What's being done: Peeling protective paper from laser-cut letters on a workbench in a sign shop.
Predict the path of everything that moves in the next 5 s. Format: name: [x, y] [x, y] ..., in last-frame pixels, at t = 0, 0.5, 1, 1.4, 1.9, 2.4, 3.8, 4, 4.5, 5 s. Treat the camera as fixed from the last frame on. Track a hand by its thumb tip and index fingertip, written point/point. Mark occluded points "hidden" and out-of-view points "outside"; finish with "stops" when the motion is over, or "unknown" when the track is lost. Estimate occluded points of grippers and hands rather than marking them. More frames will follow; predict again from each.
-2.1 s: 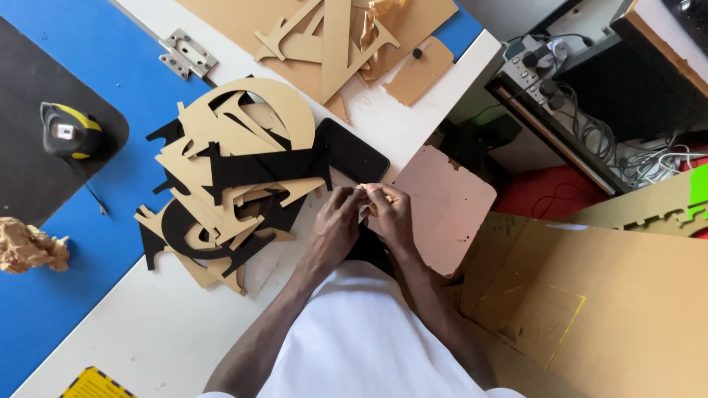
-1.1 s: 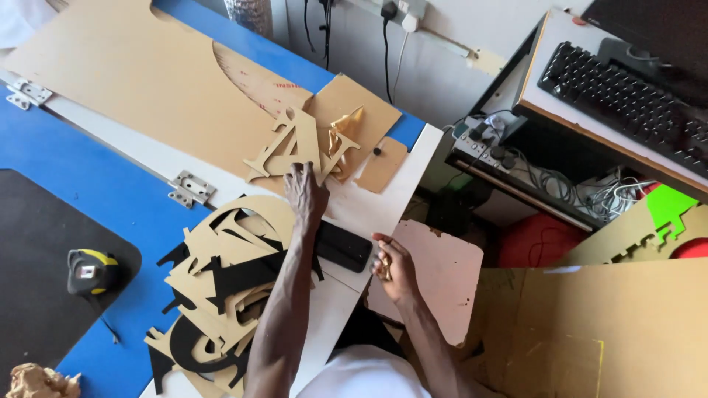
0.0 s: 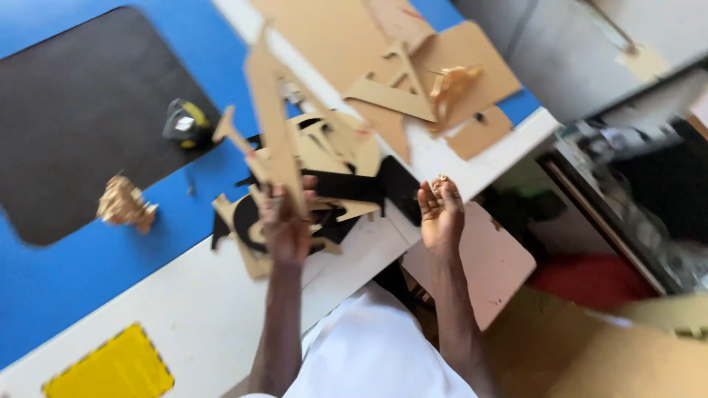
large laser-cut letter N: [277, 130] [333, 119] [364, 152] [348, 217] [349, 216] [400, 229] [381, 206] [383, 201] [374, 198] [369, 194]
small crumpled brown paper ball: [438, 188] [175, 188] [141, 166] stops
strip of brown protective paper: hidden hidden hidden hidden hidden hidden hidden [368, 245] [403, 212] [361, 232]
left hand: [279, 185]/[273, 177] [307, 195]/[308, 173] [324, 202]/[330, 183] [314, 180]/[365, 166] [332, 183]/[371, 162] [393, 242]/[410, 177] [389, 177]/[369, 137] [387, 177]/[371, 136] [362, 174]/[366, 139] [364, 177]/[343, 137]
right hand: [445, 184]/[443, 182] [349, 171]/[297, 155] [432, 182]/[412, 159] [401, 224]/[390, 205] [447, 200]/[441, 195] [424, 188]/[428, 181] [371, 260]/[374, 256] [372, 247]/[376, 247] [404, 211]/[400, 213] [345, 234]/[343, 229]

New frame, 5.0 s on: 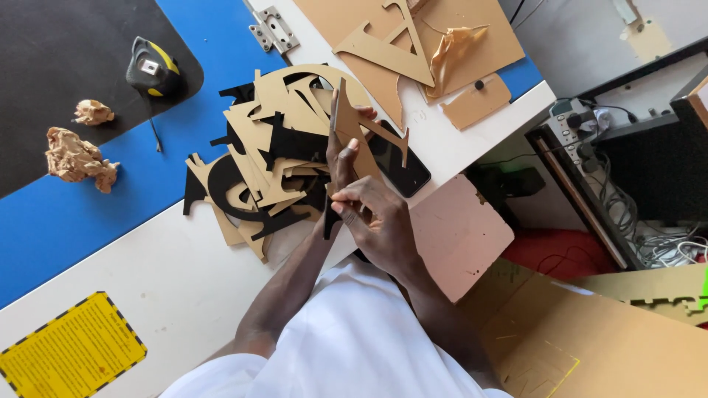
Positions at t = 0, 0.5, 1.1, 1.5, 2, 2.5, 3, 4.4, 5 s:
large laser-cut letter N: [361, 160] [352, 152] [365, 173] [378, 171] [368, 183] [376, 191] [379, 186] [377, 174] [366, 175]
strip of brown protective paper: [352, 201] [352, 199] [366, 211] [369, 207] [380, 197] [374, 199] [367, 202] [383, 195] [385, 200]
left hand: [356, 140]/[334, 93] [341, 135]/[328, 87] [360, 128]/[377, 101] [371, 135]/[397, 131] [339, 148]/[375, 138] [356, 157]/[394, 144] [357, 156]/[391, 144] [340, 138]/[368, 149] [332, 133]/[369, 136]
right hand: [333, 203]/[332, 197] [354, 198]/[357, 199] [358, 218]/[348, 199] [355, 205]/[357, 207] [376, 193]/[374, 192] [356, 192]/[355, 181] [362, 199]/[361, 205] [399, 188]/[395, 185] [385, 199]/[367, 200]

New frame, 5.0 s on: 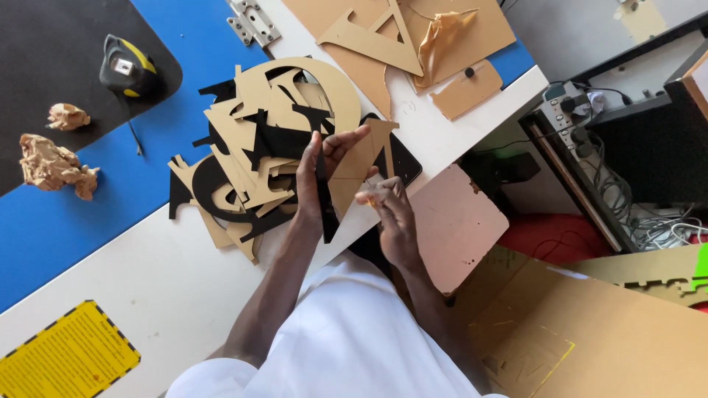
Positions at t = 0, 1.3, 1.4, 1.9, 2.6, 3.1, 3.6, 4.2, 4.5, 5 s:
large laser-cut letter N: [353, 175] [358, 168] [357, 167] [357, 168] [368, 170] [364, 168] [363, 163] [369, 171] [367, 168] [380, 181]
strip of brown protective paper: [373, 199] [373, 227] [370, 228] [368, 224] [385, 223] [378, 223] [380, 224] [383, 211] stops
left hand: [315, 133]/[353, 134] [342, 142]/[368, 132] [342, 142]/[368, 135] [346, 144]/[368, 140] [360, 142]/[378, 146] [352, 139]/[369, 144] [357, 138]/[370, 141] [360, 143]/[372, 157] [361, 142]/[372, 154] [364, 158]/[390, 161]
right hand: [373, 198]/[355, 201] [354, 213]/[347, 210] [352, 212]/[346, 212] [353, 210]/[348, 210] [359, 210]/[358, 210] [358, 208]/[356, 206] [363, 209]/[357, 206] [362, 205]/[361, 202] [355, 204]/[354, 200] [362, 206]/[358, 202]

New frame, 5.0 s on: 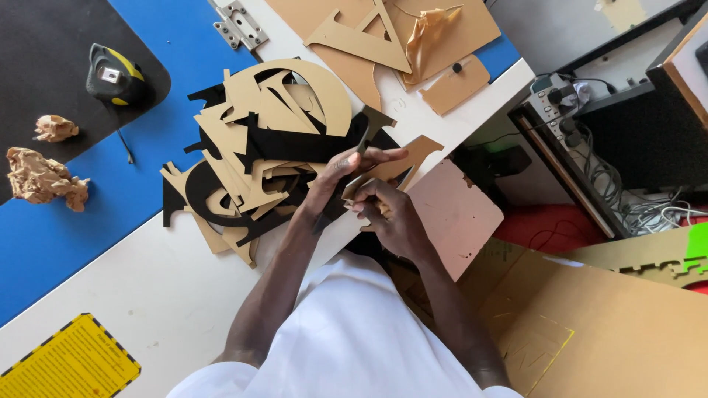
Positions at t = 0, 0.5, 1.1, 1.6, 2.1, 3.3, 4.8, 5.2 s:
large laser-cut letter N: [374, 177] [374, 177] [374, 178] [382, 180] [374, 174] [364, 172] [355, 168] [367, 179]
strip of brown protective paper: [376, 206] [364, 201] [366, 198] [379, 188] [380, 180] [405, 174] [383, 189] [392, 190]
left hand: [357, 154]/[383, 157] [356, 151]/[374, 165] [350, 145]/[390, 152] [380, 183]/[397, 138] [333, 159]/[387, 141] [362, 154]/[386, 149] [325, 128]/[395, 150] [348, 164]/[371, 187]
right hand: [357, 203]/[353, 199] [349, 201]/[354, 199] [344, 198]/[350, 183] [374, 184]/[378, 185] [383, 188]/[391, 189] [400, 179]/[399, 173] [358, 170]/[355, 161] [370, 168]/[363, 163]

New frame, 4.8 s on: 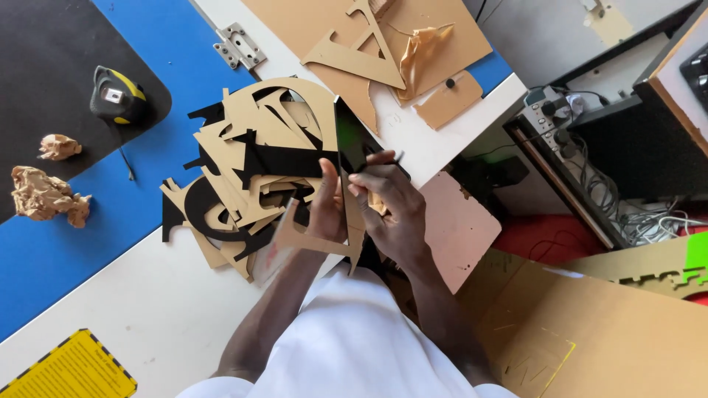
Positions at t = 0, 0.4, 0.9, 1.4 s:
large laser-cut letter N: [350, 182] [364, 191] [372, 196] [374, 195]
strip of brown protective paper: [377, 203] [386, 204] [398, 203] [402, 206]
left hand: [320, 144]/[389, 165] [345, 177]/[367, 199] [368, 180]/[386, 172] [377, 172]/[399, 157]
right hand: [353, 185]/[349, 176] [365, 182]/[358, 178] [376, 180]/[372, 179] [377, 186]/[375, 181]

